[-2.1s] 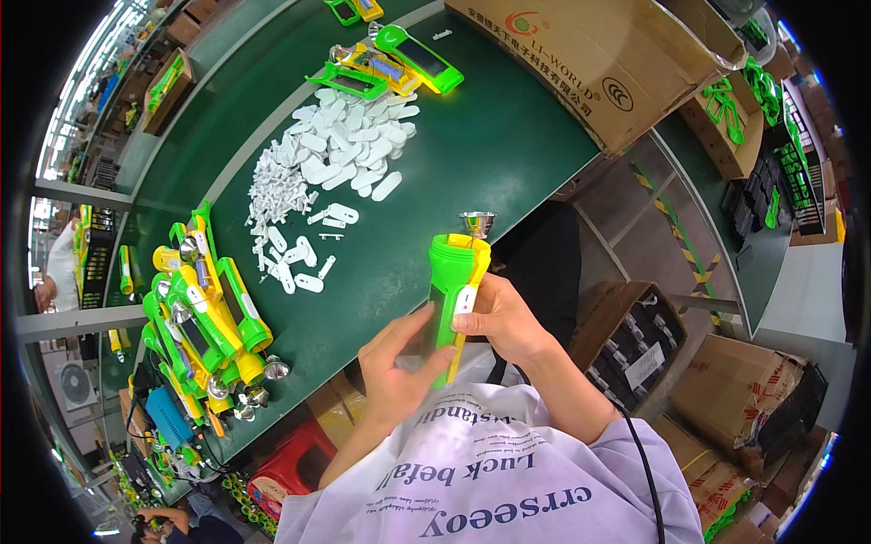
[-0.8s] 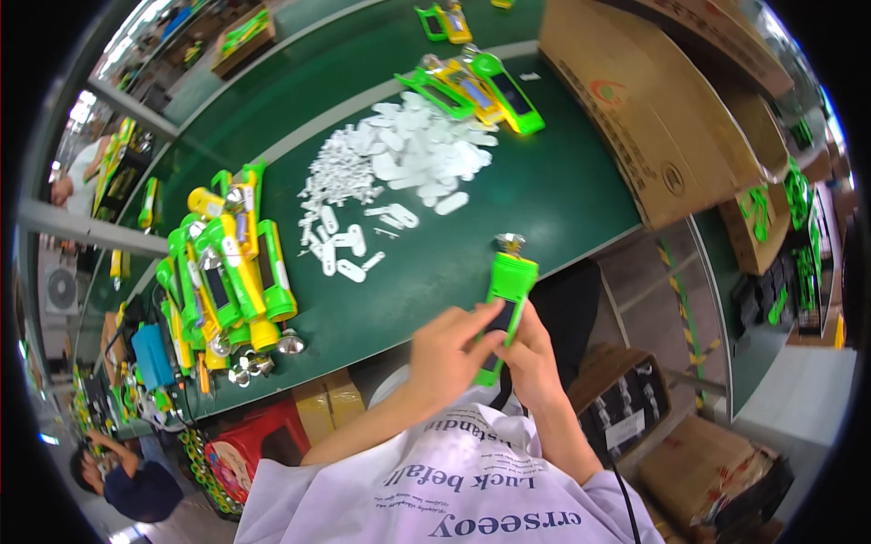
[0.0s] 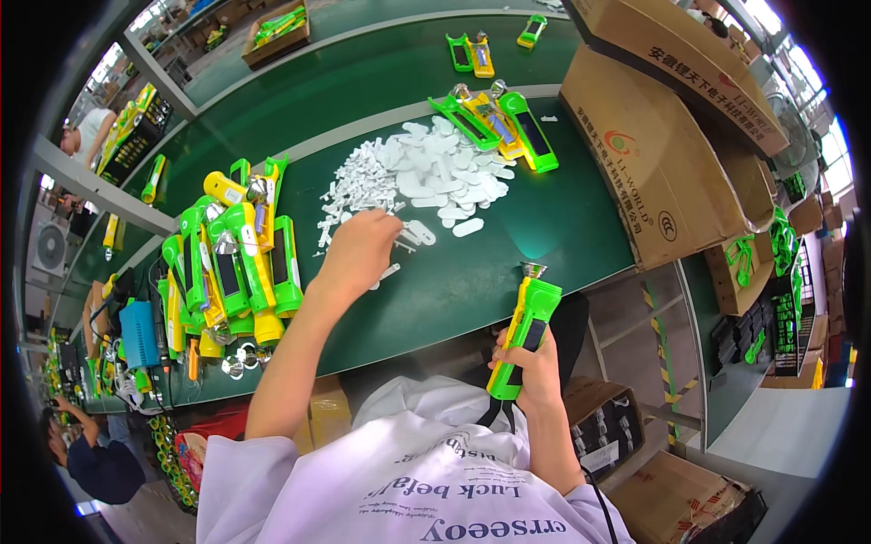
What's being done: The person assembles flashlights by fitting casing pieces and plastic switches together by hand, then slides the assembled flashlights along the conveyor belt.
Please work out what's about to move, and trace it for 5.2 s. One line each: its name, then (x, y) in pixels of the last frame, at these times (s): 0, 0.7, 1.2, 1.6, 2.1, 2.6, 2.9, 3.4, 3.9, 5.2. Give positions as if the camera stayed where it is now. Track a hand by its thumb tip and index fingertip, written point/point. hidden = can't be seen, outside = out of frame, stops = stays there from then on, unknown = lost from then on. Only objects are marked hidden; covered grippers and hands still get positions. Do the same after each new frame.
green and yellow flashlight: (524, 336) (526, 342) (521, 343) (526, 345) (522, 344) (526, 345) (526, 348) (516, 336) (514, 349) (535, 356)
left hand: (396, 240)/(402, 231) (461, 239)/(457, 240) (454, 283)/(458, 262) (446, 286)/(462, 264) (501, 343)/(505, 321) (503, 341)/(511, 330) (509, 340)/(512, 330) (517, 345)/(506, 333) (527, 356)/(513, 326) (457, 289)/(460, 283)
right hand: (501, 353)/(514, 320) (501, 360)/(517, 325) (495, 363)/(509, 324) (499, 365)/(514, 327) (495, 366)/(512, 322) (501, 363)/(517, 323) (499, 364)/(514, 324) (481, 363)/(500, 345) (478, 378)/(497, 352) (539, 378)/(512, 367)

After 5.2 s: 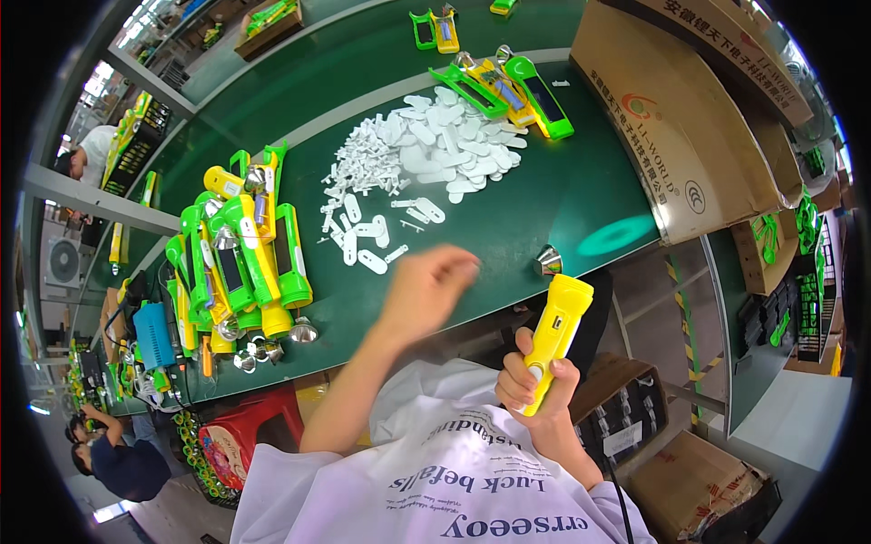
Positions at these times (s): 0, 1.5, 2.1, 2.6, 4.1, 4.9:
green and yellow flashlight: (554, 340) (551, 329) (546, 330) (538, 338) (526, 345) (512, 345)
white oval plastic cover: hidden hidden (564, 327) hidden (542, 351) (525, 348)
small white plastic switch: hidden hidden (367, 215) (520, 323) (518, 339) (500, 333)
left hand: (469, 269)/(472, 262) (332, 208)/(325, 202) (368, 221)/(366, 218) (509, 317)/(516, 312) (515, 342)/(506, 329) (511, 330)/(521, 308)
right hand: (558, 364)/(530, 352) (550, 364)/(528, 335) (543, 365)/(519, 339) (532, 382)/(509, 352) (512, 399)/(494, 366) (493, 386)/(483, 365)

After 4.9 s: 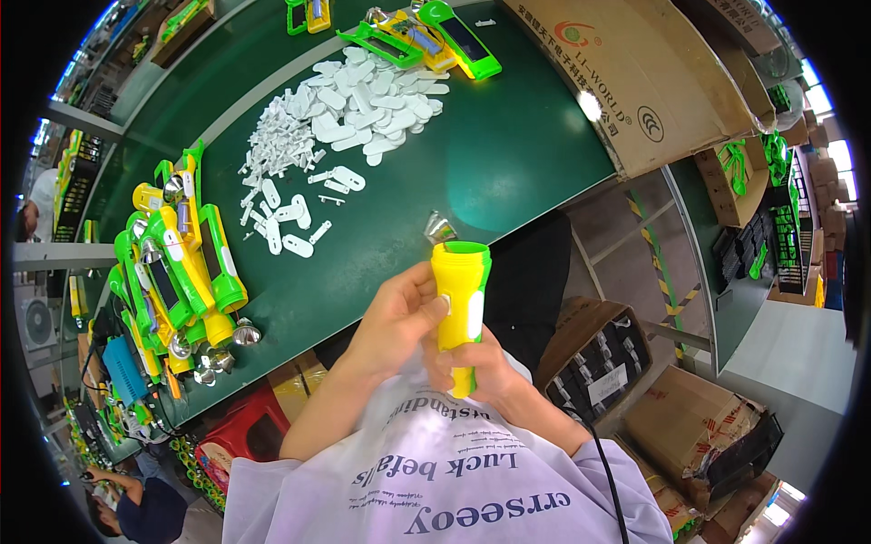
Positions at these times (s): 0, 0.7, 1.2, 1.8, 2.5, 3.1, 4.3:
green and yellow flashlight: (460, 313) (459, 311) (455, 312) (459, 311) (393, 300) (208, 71) (172, 97)
green and yellow flashlight: (308, 15) (308, 15) (308, 15) (308, 15) (308, 15) (308, 15) (278, 3)
left hand: (453, 297)/(464, 270) (445, 281)/(462, 264) (440, 279)/(460, 269) (438, 275)/(462, 270) (391, 343)/(376, 268) (216, 80)/(197, 96) (307, 34)/(262, 29)
right hand: (446, 361)/(433, 338) (437, 348)/(432, 336) (435, 346)/(428, 342) (433, 343)/(433, 338) (433, 312)/(429, 272) (447, 210)/(450, 197) (453, 228)/(449, 219)

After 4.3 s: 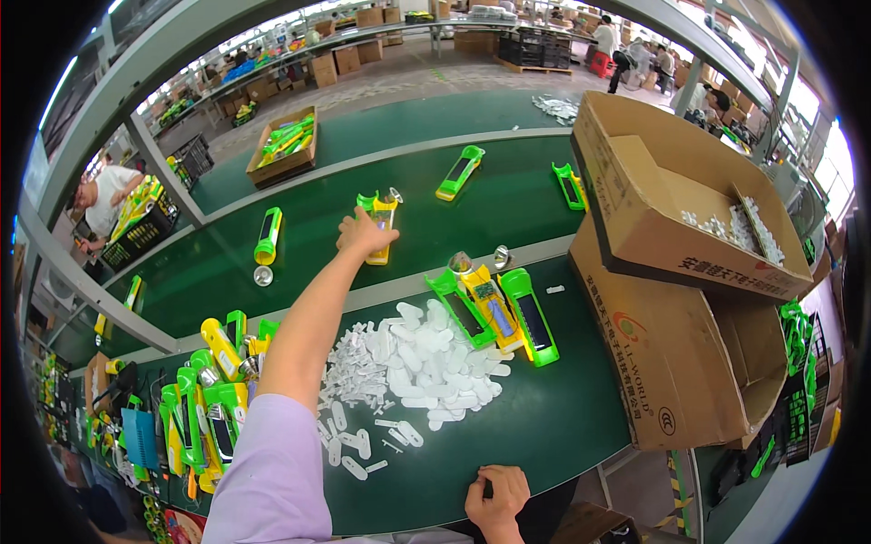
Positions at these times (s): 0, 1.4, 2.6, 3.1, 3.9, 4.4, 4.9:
green and yellow flashlight: (378, 224) (453, 489) (468, 503) (469, 505) (481, 508) (495, 520) (501, 518)
left hand: (395, 236)/(355, 209) (429, 497)/(432, 477) (456, 527)/(451, 497) (457, 532)/(456, 493) (459, 522)/(471, 504) (463, 539)/(493, 523) (448, 522)/(477, 506)
right hand: (485, 479)/(484, 475) (475, 487)/(452, 475) (485, 501)/(470, 477) (483, 505)/(470, 479) (477, 527)/(482, 487) (466, 534)/(490, 506) (473, 531)/(493, 507)

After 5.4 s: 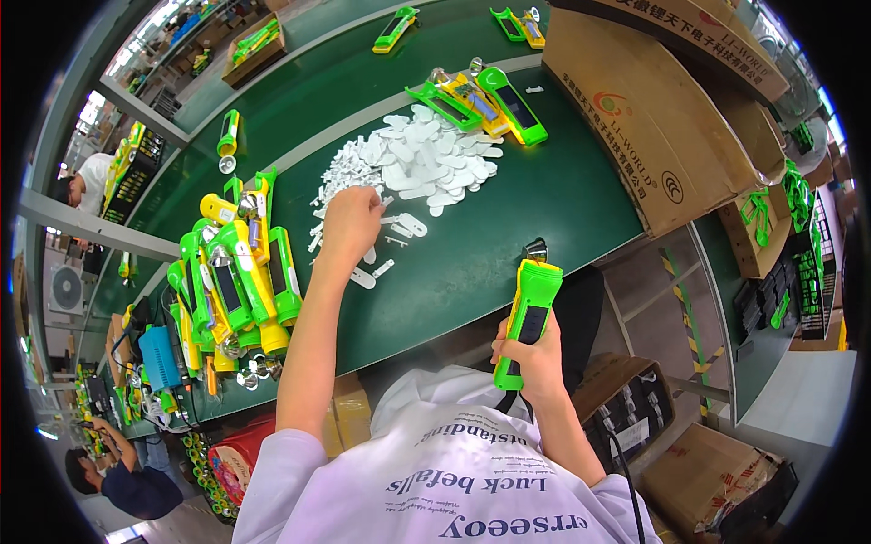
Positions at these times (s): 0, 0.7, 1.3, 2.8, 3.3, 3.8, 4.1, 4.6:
white oval plastic cover: hidden hidden (425, 297) (511, 312) (512, 312) (501, 319) (505, 327) (511, 339)
left hand: (382, 208)/(376, 209) (405, 190)/(403, 183) (424, 294)/(429, 281) (506, 326)/(507, 304) (516, 326)/(509, 316) (522, 324)/(503, 314) (521, 320)/(501, 303) (529, 334)/(510, 298)
right hand: (499, 345)/(516, 309) (500, 349)/(518, 312) (494, 350)/(509, 306) (497, 351)/(512, 304) (495, 350)/(509, 311) (482, 346)/(499, 316) (478, 352)/(501, 328) (484, 366)/(493, 335)

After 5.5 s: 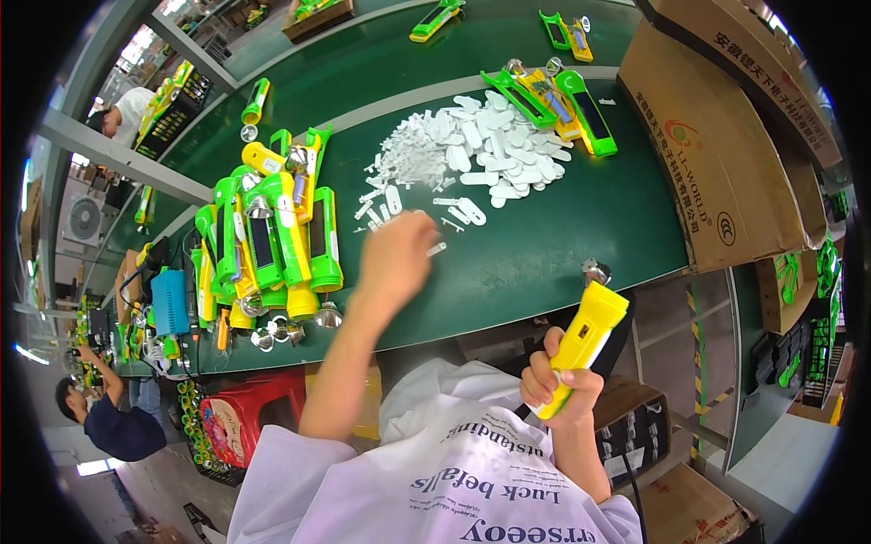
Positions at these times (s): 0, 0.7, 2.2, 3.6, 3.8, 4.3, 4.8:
green and yellow flashlight: (581, 347) (574, 341) (574, 353) (550, 348) stops
white oval plastic cover: hidden (590, 344) (585, 364) (558, 353) stops
left hand: (428, 236)/(427, 234) (363, 193)/(358, 186) (561, 354)/(555, 342) (553, 332)/(562, 303) (551, 330)/(559, 302) (553, 333)/(561, 303) (550, 319)/(558, 302)
right hand: (569, 376)/(556, 351) (559, 377)/(548, 348) (550, 401)/(540, 368) (519, 379)/(521, 362) stops

